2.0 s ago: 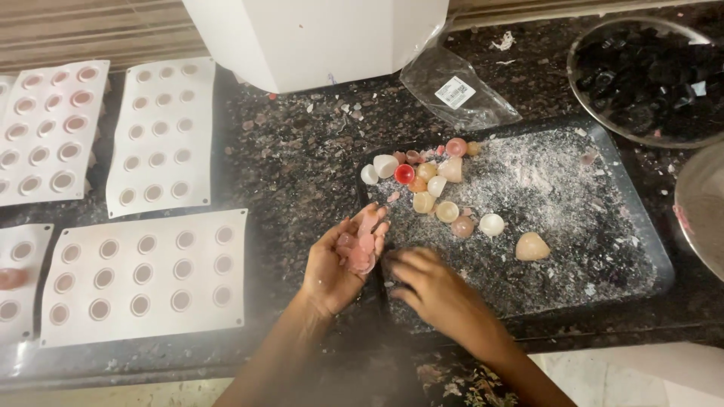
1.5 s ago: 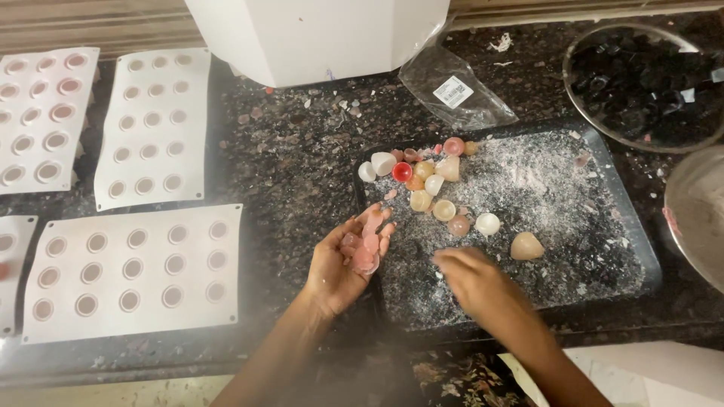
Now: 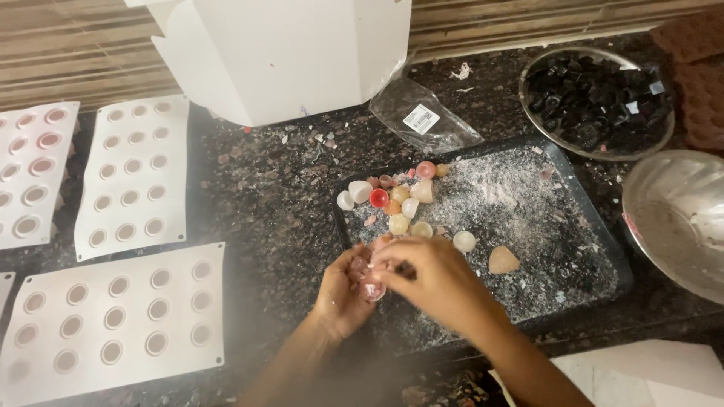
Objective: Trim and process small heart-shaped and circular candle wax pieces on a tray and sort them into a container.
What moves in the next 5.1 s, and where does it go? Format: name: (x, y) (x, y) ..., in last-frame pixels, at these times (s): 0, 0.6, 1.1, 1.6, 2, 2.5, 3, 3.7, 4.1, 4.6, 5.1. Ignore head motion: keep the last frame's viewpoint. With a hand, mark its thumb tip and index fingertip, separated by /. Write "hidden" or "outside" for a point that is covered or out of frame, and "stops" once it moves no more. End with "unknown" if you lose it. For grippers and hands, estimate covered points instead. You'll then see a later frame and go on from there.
handful of pink wax scraps: (366, 279) (364, 276) (363, 277) (364, 274) (365, 268) (349, 268) (357, 283) (323, 272) (327, 287) (321, 300) (335, 287)
small white wax cup: (409, 208) (409, 208) (409, 208) (409, 208) (409, 208) (409, 208) (409, 208) (409, 208) (409, 208) (405, 207) (425, 224)
pale yellow wax cup: (398, 224) (398, 224) (398, 224) (398, 224) (398, 224) (398, 224) (398, 224) (398, 224) (398, 224) (436, 210) (478, 194)
pale yellow wax cup: (421, 231) (421, 231) (421, 231) (421, 231) (421, 231) (421, 231) (421, 231) (421, 231) (433, 230) (467, 218) (503, 205)
round white wax cup: (464, 242) (464, 242) (464, 242) (464, 242) (464, 242) (464, 242) (464, 242) (464, 242) (484, 250) (463, 246) (463, 246)
dusky pink wax dome: (435, 246) (435, 246) (435, 246) (435, 246) (435, 246) (435, 246) (435, 246) (435, 246) (461, 231) stops
left hand: (360, 246)/(387, 237) (354, 247)/(381, 240) (350, 251)/(377, 242) (352, 248)/(379, 238) (352, 241)/(379, 230) (341, 239)/(370, 231) (350, 251)/(381, 245) (310, 247)/(336, 229) (311, 262)/(337, 243) (302, 272)/(329, 251) (318, 259)/(344, 242)
right hand: (380, 271)/(377, 266) (537, 176)/(543, 170) (539, 176)/(547, 175) (548, 175)/(553, 174) (434, 230)/(430, 221) (377, 275)/(376, 261) (393, 299)/(393, 284) (406, 289)/(400, 262) (434, 261)/(443, 228) (383, 241)/(383, 216) (433, 221)/(430, 208)

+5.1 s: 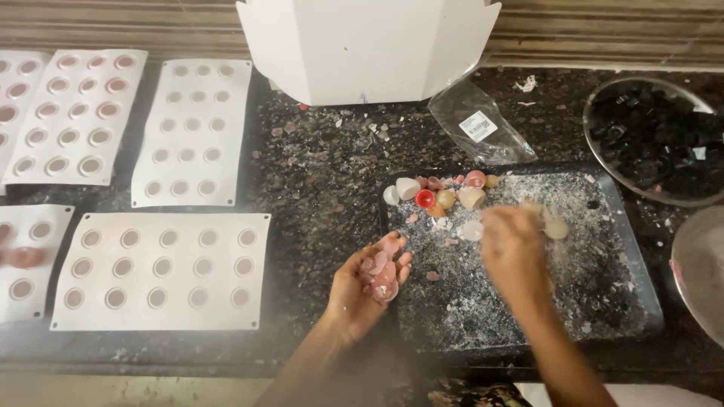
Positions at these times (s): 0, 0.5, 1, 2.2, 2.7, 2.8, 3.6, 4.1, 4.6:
small white wax cup: (472, 231) (537, 183) stops
pale yellow wax cup: (554, 227) (573, 248) stops
red wax cup: (425, 199) (425, 199) (428, 193) (457, 178) stops
amber yellow wax cup: (446, 199) (446, 199) (446, 199) (446, 199) (446, 199) (446, 199) (441, 183) (442, 197) (442, 197)
right hand: (482, 230)/(481, 217) (437, 226)/(470, 206) (412, 234)/(410, 209) (413, 231)/(408, 228) (417, 265)/(410, 255) (424, 259)/(418, 249) (437, 256)/(433, 233) (422, 290)/(412, 277) (472, 300)/(443, 283)

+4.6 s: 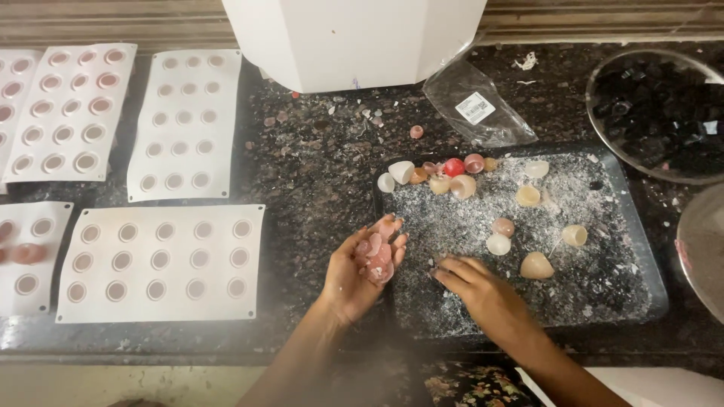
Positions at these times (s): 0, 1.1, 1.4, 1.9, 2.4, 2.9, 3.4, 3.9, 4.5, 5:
handful of pink wax scraps: (374, 257) (377, 241) (374, 239) (377, 248) (381, 264) (328, 314) outside outside outside outside
left hand: (362, 231)/(390, 218) (370, 213)/(399, 199) (362, 212)/(389, 198) (366, 219)/(393, 204) (373, 228)/(401, 215) (339, 253)/(363, 232) (80, 386)/(93, 356) outside outside outside
right hand: (468, 290)/(438, 273) (454, 252)/(450, 236) (420, 276)/(429, 236) (464, 303)/(442, 289) (449, 266)/(444, 255) (358, 274)/(353, 258) outside/(58, 398) outside outside outside

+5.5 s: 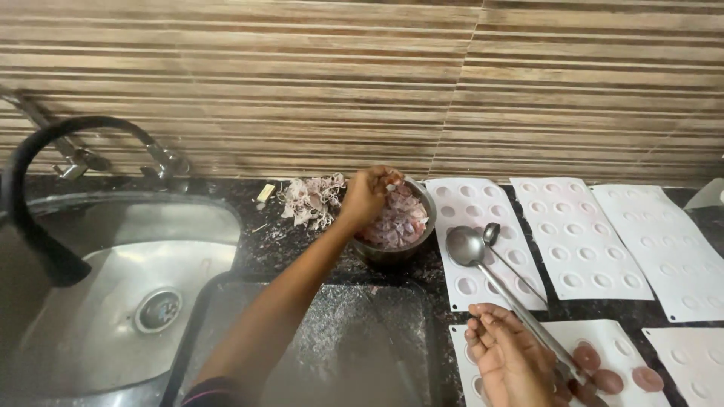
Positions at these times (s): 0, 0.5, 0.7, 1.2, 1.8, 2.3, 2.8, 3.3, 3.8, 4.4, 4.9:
left hand: (381, 187)/(397, 174) (400, 192)/(409, 182) (373, 194)/(394, 175) (364, 200)/(372, 195) (399, 199)/(405, 193) (396, 193)/(397, 186) (400, 184)/(407, 176) (364, 207)/(364, 205) (387, 191)/(386, 184) (393, 197)/(396, 187) (357, 234)/(360, 219)
right hand: (492, 322)/(484, 312) (469, 310)/(459, 303) (465, 308)/(453, 302) (475, 322)/(464, 316) (410, 209)/(407, 198) (406, 202)/(407, 192) (429, 200)/(425, 190) (406, 203)/(403, 194) (400, 199)/(393, 194) (409, 199)/(409, 198) (424, 279)/(419, 272)

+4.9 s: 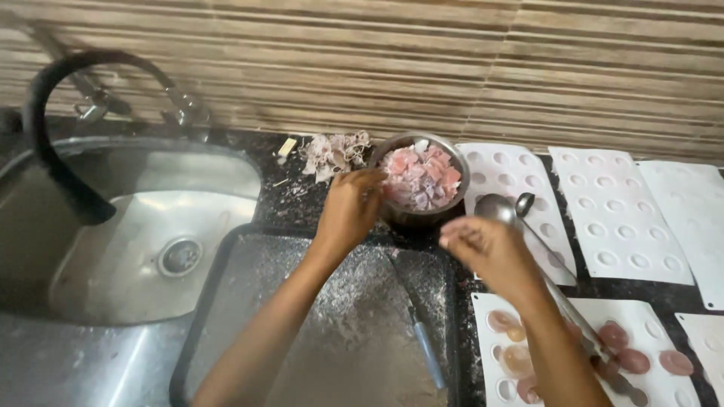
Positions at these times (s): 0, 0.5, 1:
left hand: (379, 192)/(383, 178) (362, 333)/(359, 314) (359, 397)/(357, 380)
right hand: (446, 245)/(441, 237) (491, 313)/(498, 290) (557, 310)/(569, 301)

